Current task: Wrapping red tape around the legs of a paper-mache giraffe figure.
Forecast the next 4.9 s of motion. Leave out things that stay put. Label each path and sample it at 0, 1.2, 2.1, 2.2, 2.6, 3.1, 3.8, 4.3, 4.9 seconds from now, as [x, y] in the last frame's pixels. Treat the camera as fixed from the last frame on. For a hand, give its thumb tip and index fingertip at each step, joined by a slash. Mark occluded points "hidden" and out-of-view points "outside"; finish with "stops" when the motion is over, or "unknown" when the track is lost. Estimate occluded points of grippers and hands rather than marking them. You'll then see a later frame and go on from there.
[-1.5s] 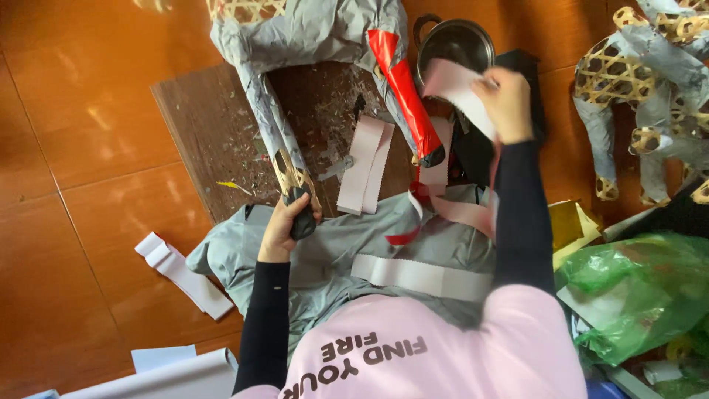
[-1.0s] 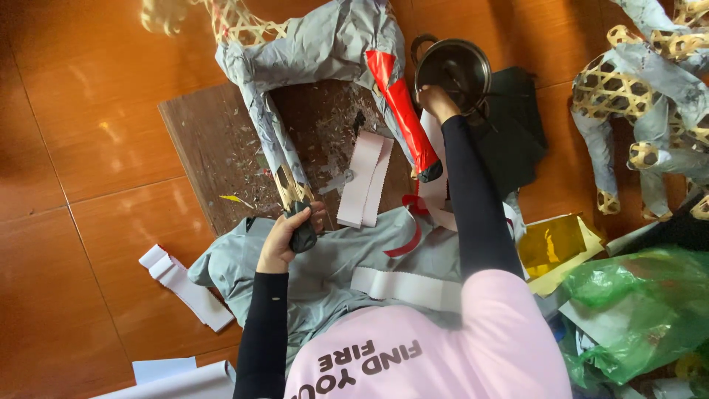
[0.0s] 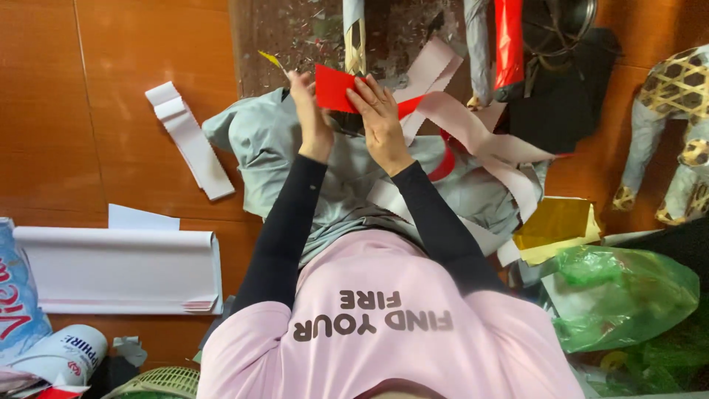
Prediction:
paper-mache animal figure: [415, 28] [412, 46] [408, 43] [407, 43] [406, 46] [406, 39] [410, 38] [411, 45] [402, 43]
red paper strip with white back: [371, 98] [391, 93] [397, 93] [396, 92] [392, 91] [387, 96] [380, 105] [353, 94] [394, 70]
left hand: [288, 78]/[305, 72] [306, 101]/[317, 110] [347, 99]/[340, 88] [333, 98]/[345, 91] [322, 100]/[316, 84] [359, 113]/[336, 90] [355, 121]/[320, 82] [312, 128]/[316, 139] [398, 91]/[385, 39]
right hand: [366, 114]/[349, 92] [388, 102]/[390, 93] [386, 103]/[389, 96] [386, 103]/[390, 96] [385, 102]/[389, 93] [379, 118]/[369, 133] [342, 89]/[334, 83] [339, 95]/[331, 83] [357, 93]/[358, 95]

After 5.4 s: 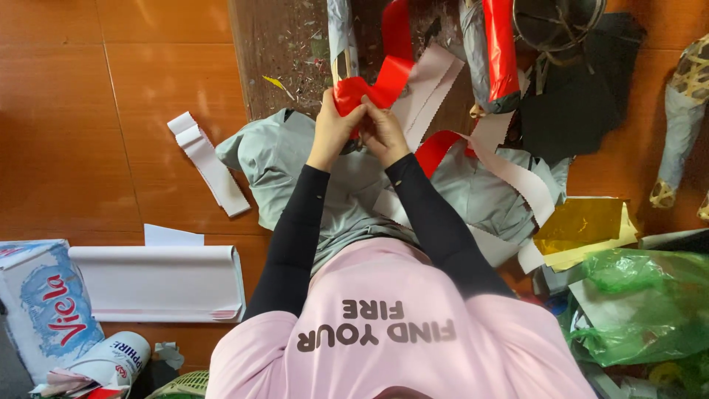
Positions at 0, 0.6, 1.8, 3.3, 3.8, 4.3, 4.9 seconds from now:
paper-mache animal figure: [410, 44] [412, 43] outside outside outside [418, 3] outside
red paper strip with white back: [382, 78] [380, 77] [327, 73] [343, 96] [343, 85] [361, 62] [340, 92]
left hand: [363, 106]/[342, 88] [360, 110]/[342, 89] [312, 79]/[279, 64] [382, 105]/[340, 57] [352, 5]/outside [357, 67]/[338, 49] [367, 88]/[326, 41]
right hand: [368, 97]/[364, 98] [345, 88]/[343, 96] [346, 78]/[338, 72] [356, 54]/[347, 65] [340, 70]/[354, 45] [367, 62]/[363, 63] [339, 44]/[333, 43]

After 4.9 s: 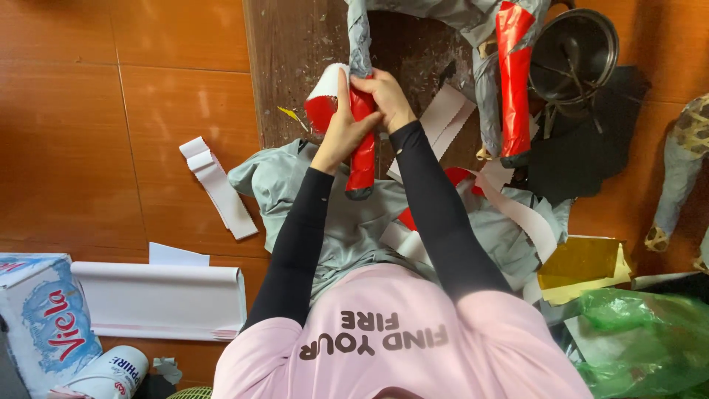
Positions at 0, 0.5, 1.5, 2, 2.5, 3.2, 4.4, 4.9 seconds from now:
paper-mache animal figure: [434, 33] [436, 37] [433, 23] [424, 17] [424, 23] [443, 20] [436, 22] [433, 10]
red paper strip with white back: [352, 116] [356, 125] [354, 106] [347, 114] [344, 113] [370, 119] [367, 106] [364, 98]
thin glue brush: [574, 75] [574, 75] [574, 75] [576, 80] [577, 82] [422, 67] hidden [557, 105]
left hand: [377, 114]/[343, 71] [367, 42]/outside [374, 99]/[338, 42] [339, 30]/[340, 10] [341, 31]/[345, 13] [363, 58]/[357, 17] [365, 33]/[360, 4] [341, 27]/[339, 11]
right hand: [355, 74]/[349, 73] [355, 86]/[360, 78] [349, 41]/[336, 33] [483, 59]/[490, 41] [563, 103]/[563, 106] [458, 117]/[452, 97] [511, 87]/[513, 78] [385, 50]/[380, 60]

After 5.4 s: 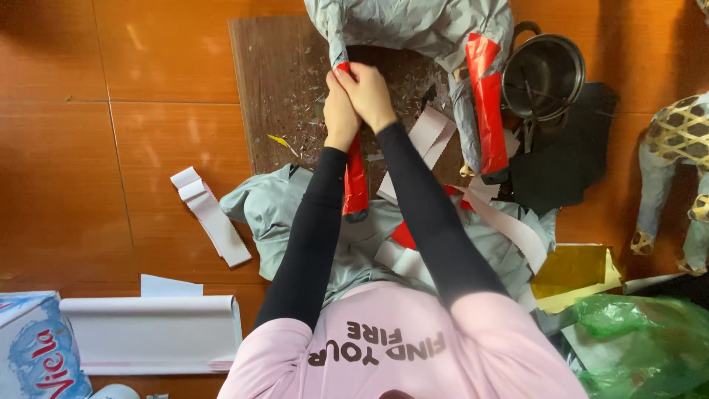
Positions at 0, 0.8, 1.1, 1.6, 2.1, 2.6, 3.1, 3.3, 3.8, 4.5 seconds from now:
paper-mache animal figure: [410, 44] [429, 110] [420, 175] [322, 145] [325, 129] [341, 111] stops
red paper strip with white back: [354, 150] [379, 173] [418, 188] [407, 153] [397, 171] [388, 188] stops
left hand: [350, 82]/[337, 77] [347, 182]/[341, 168] [341, 205]/[367, 190] [369, 247]/[353, 194] [378, 217]/[364, 187] [297, 216]/[296, 211] [299, 216]/[298, 216] [301, 216]/[300, 215] [299, 213]/[298, 213] [302, 209]/[301, 209]
right hand: [338, 70]/[341, 72] [385, 215]/[384, 172] [422, 229]/[415, 178] [408, 209]/[399, 186] [421, 151]/[436, 131] [471, 119]/[476, 111] [383, 132]/[384, 138] [386, 134]/[389, 139] [385, 140]/[388, 121] [362, 146]/[378, 129]

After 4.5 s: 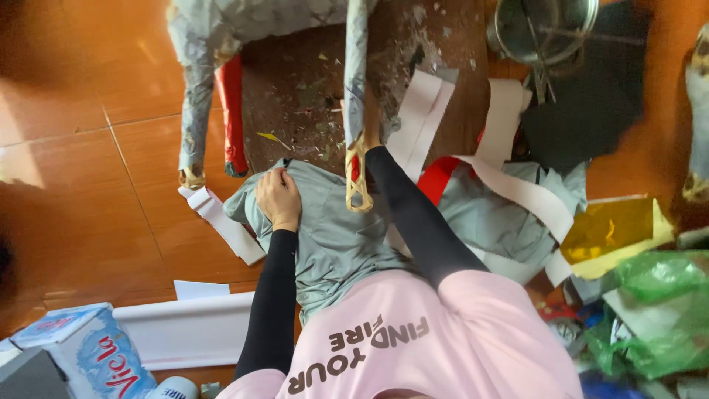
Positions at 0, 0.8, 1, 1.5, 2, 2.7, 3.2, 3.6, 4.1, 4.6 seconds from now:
paper-mache animal figure: [271, 44] [271, 44] [271, 44] [282, 97] [287, 72] [281, 66] stops
single black paper sheet: hidden hidden hidden hidden [557, 129] [560, 124] [555, 129] [537, 153] [514, 159] [479, 181]
stack of black paper sheets: [582, 109] [582, 109] [582, 109] [582, 109] [582, 109] [576, 128] [575, 129] [569, 156] [575, 164] [586, 139]
left hand: [285, 171]/[285, 172] [305, 158]/[302, 161] [342, 139]/[348, 135] [365, 159]/[365, 146] [325, 182]/[354, 177] [374, 203]/[382, 200] [381, 207]/[390, 204] [437, 213]/[444, 200] [472, 163]/[472, 159] [447, 168]/[453, 164]
right hand: [343, 102]/[356, 82] [413, 133]/[412, 123] [476, 155]/[478, 155] [569, 163]/[565, 165] [498, 157]/[532, 137] [507, 151]/[519, 155] [563, 140]/[569, 146] [499, 177]/[509, 159] [463, 199]/[478, 176] [557, 172]/[555, 154]

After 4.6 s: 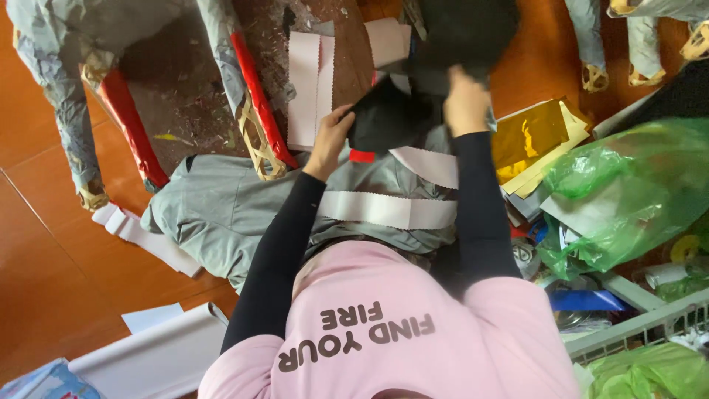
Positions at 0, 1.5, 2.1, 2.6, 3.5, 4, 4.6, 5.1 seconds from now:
paper-mache animal figure: [127, 50] [127, 50] [178, 106] [174, 102] [188, 118] [187, 113] [184, 109] [161, 83]
red paper strip with white back: [259, 98] hidden hidden hidden hidden hidden hidden [265, 84]
single black paper sheet: [388, 116] [288, 158] [270, 149] [280, 135] [302, 133] [288, 132] [285, 139] [277, 146]
left hand: [353, 113]/[359, 106] [257, 168]/[280, 159] [285, 163]/[274, 147] [275, 128]/[264, 119] [294, 120]/[284, 106] [283, 116]/[289, 110] [285, 118]/[289, 109] [272, 112]/[277, 102]
right hand: [459, 84]/[454, 67] [333, 171]/[309, 130] [289, 144]/[299, 140] [282, 135]/[291, 129] [307, 145]/[306, 141] [297, 130]/[292, 121] [284, 114]/[282, 105] [351, 110]/[335, 109]

